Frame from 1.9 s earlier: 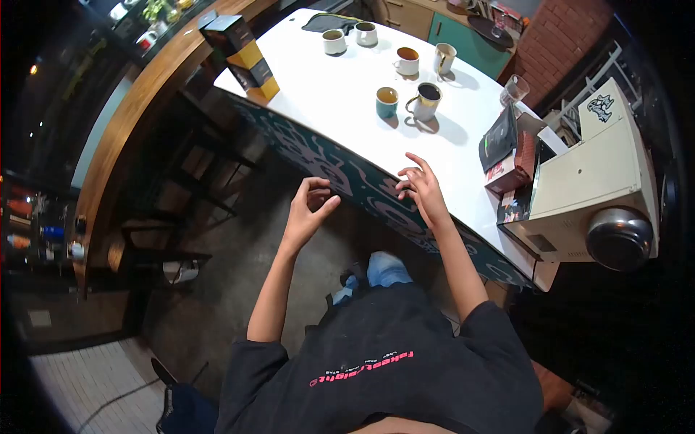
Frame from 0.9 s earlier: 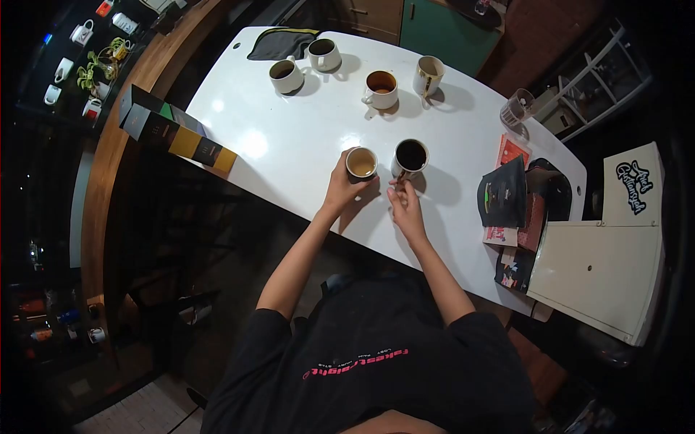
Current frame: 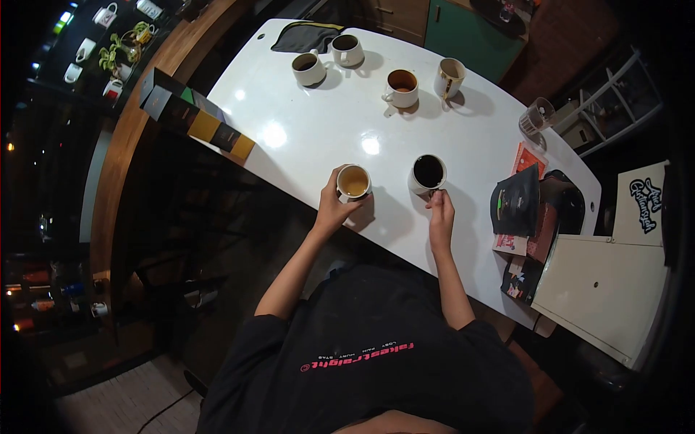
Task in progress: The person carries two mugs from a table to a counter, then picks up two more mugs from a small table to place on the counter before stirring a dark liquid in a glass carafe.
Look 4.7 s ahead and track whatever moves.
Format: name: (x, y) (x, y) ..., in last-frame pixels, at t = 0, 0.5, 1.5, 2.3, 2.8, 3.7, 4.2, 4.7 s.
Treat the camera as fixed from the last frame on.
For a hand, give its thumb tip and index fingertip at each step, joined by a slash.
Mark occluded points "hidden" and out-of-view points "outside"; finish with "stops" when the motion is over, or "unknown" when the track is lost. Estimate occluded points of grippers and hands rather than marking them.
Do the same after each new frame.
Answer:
teal cup with white interior: (353, 183) (336, 213) (201, 299) (123, 321) (94, 277) (94, 256) stops
grey mug with dark rim and gold handle: (427, 176) (422, 188) (229, 230) (107, 282) (85, 258) (87, 242) stops
left hand: (370, 197)/(354, 168) (356, 226)/(336, 194) (212, 299)/(187, 291) (124, 319)/(118, 317) (93, 273)/(90, 276) (92, 253)/(90, 256) (95, 266)/(87, 272) (98, 308)/(95, 319)
right hand: (439, 193)/(429, 200) (436, 202)/(425, 210) (241, 228)/(236, 228) (106, 272)/(110, 273) (84, 247)/(87, 249) (88, 231)/(91, 234) (91, 230)/(95, 231) (93, 271)/(91, 271)

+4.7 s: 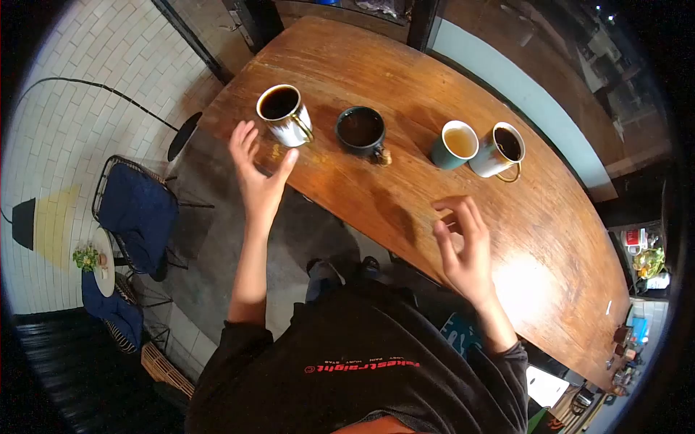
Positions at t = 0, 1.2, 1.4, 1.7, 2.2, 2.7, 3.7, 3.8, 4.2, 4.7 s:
tall white mug with gold handle: (286, 116) (278, 117) (258, 123) (212, 155) (176, 231) (207, 236) (267, 222) (270, 220) (277, 211) (293, 194)
black cup with wooden handle: (361, 131) (360, 131) (347, 135) (297, 141) (222, 196) (253, 205) (334, 189) (332, 191) (329, 187) (314, 200)
left hand: (294, 151)/(245, 122) (291, 138)/(280, 107) (273, 145)/(259, 113) (228, 175)/(211, 143) (193, 238)/(169, 219) (221, 239)/(199, 221) (273, 228)/(263, 213) (275, 226)/(265, 211) (281, 219)/(272, 204) (297, 202)/(289, 188)
right hand: (442, 225)/(441, 209) (380, 147)/(374, 159) (368, 151)/(363, 164) (319, 153)/(316, 169) (235, 201)/(237, 214) (263, 211)/(263, 218) (334, 187)/(342, 191) (329, 189)/(337, 192) (326, 187)/(331, 187) (315, 203)/(320, 205)

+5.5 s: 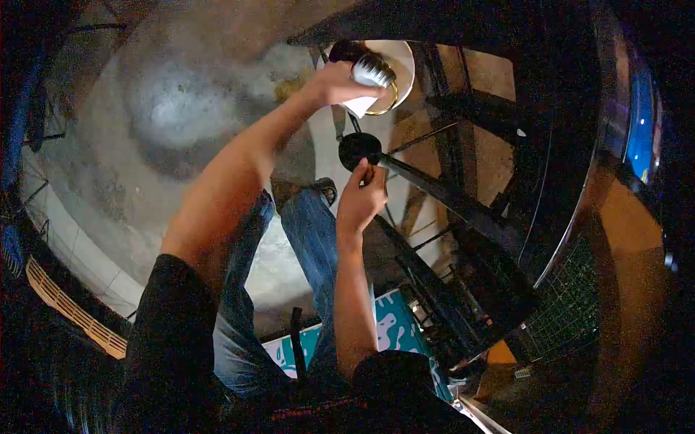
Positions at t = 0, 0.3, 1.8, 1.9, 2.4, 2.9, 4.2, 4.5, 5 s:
tall white mug with gold handle: (367, 84) (386, 94) outside outside outside outside stops
black cup with wooden handle: (359, 151) (353, 155) outside outside outside outside outside stops
left hand: (385, 97)/(362, 83) (403, 79)/(398, 96) outside outside outside outside outside outside outside
right hand: (366, 160)/(366, 172) (359, 165)/(360, 175) outside outside outside outside outside outside outside

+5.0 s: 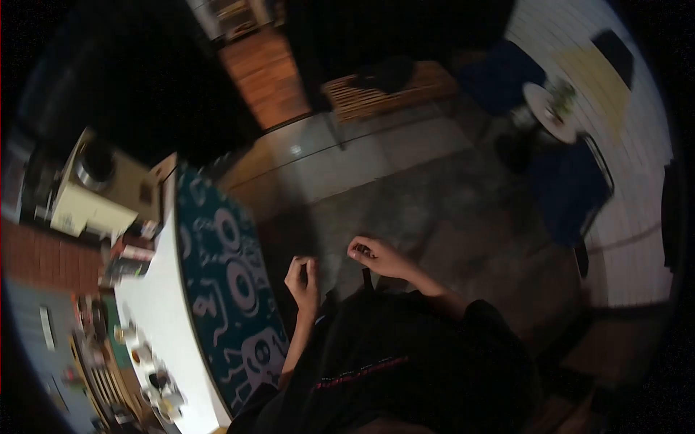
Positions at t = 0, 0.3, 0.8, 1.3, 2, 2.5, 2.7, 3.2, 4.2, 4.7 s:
left hand: (312, 259)/(314, 264) (419, 198)/(417, 200) (482, 113)/(480, 114) (519, 97)/(516, 95) (552, 110)/(548, 100) (552, 113)/(553, 108) (551, 112)/(554, 109) (553, 108)/(557, 104) (549, 113)/(549, 116) (545, 112)/(545, 114)
right hand: (351, 253)/(352, 254) (463, 211)/(461, 211) (504, 140)/(502, 143) (535, 125)/(533, 127) (558, 120)/(565, 124) (557, 119)/(563, 121) (557, 120)/(561, 121) (563, 125)/(561, 120) (559, 123)/(556, 124) (559, 127)/(555, 127)

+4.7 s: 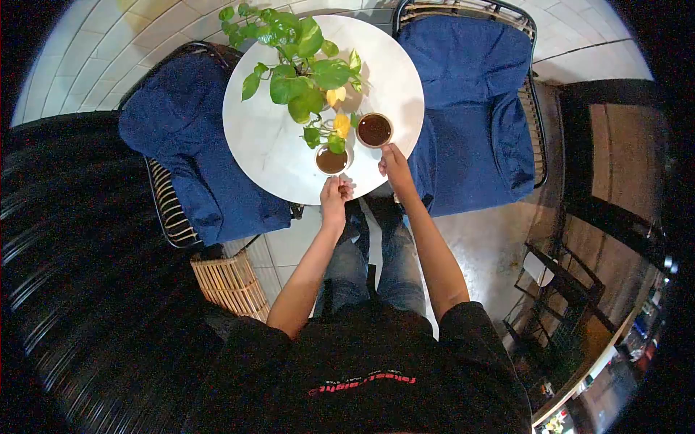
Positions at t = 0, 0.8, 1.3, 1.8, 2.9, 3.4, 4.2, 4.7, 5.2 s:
small white cup: (332, 161) (406, 195) (491, 278) (525, 331) (544, 301) (539, 295) (546, 291) (553, 288) (553, 273)
brown wooden cup: (374, 131) (460, 211) (505, 321) (517, 359) (553, 301) (548, 279) (569, 290) (541, 314) (531, 327)
left hand: (334, 176)/(342, 182) (398, 213)/(397, 225) (485, 292)/(478, 297) (521, 340)/(515, 344) (544, 308)/(540, 311) (541, 302)/(536, 302) (546, 296)/(543, 298) (552, 291)/(549, 293) (555, 276)/(552, 269)
right hand: (385, 146)/(378, 151) (466, 236)/(456, 232) (501, 339)/(494, 334) (512, 370)/(507, 369) (553, 308)/(549, 309) (550, 274)/(551, 275) (564, 294)/(563, 295) (539, 320)/(539, 321) (530, 332)/(529, 332)

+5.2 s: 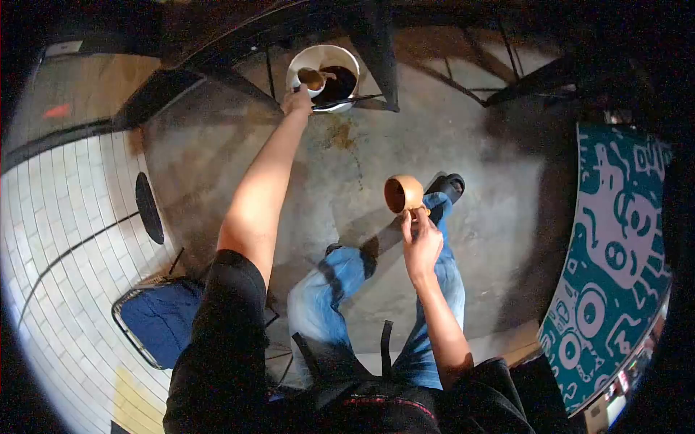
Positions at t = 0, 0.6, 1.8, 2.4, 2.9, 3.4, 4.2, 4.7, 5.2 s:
small white cup: (309, 81) (303, 44) (552, 385) hidden hidden hidden hidden hidden hidden
brown wooden cup: (404, 194) (444, 191) (560, 421) hidden hidden hidden hidden hidden hidden
left hand: (304, 84)/(298, 93) (301, 60)/(295, 46) (536, 379)/(522, 388) unknown
right hand: (409, 215)/(412, 211) (443, 211)/(445, 210) (536, 417)/(528, 421) unknown

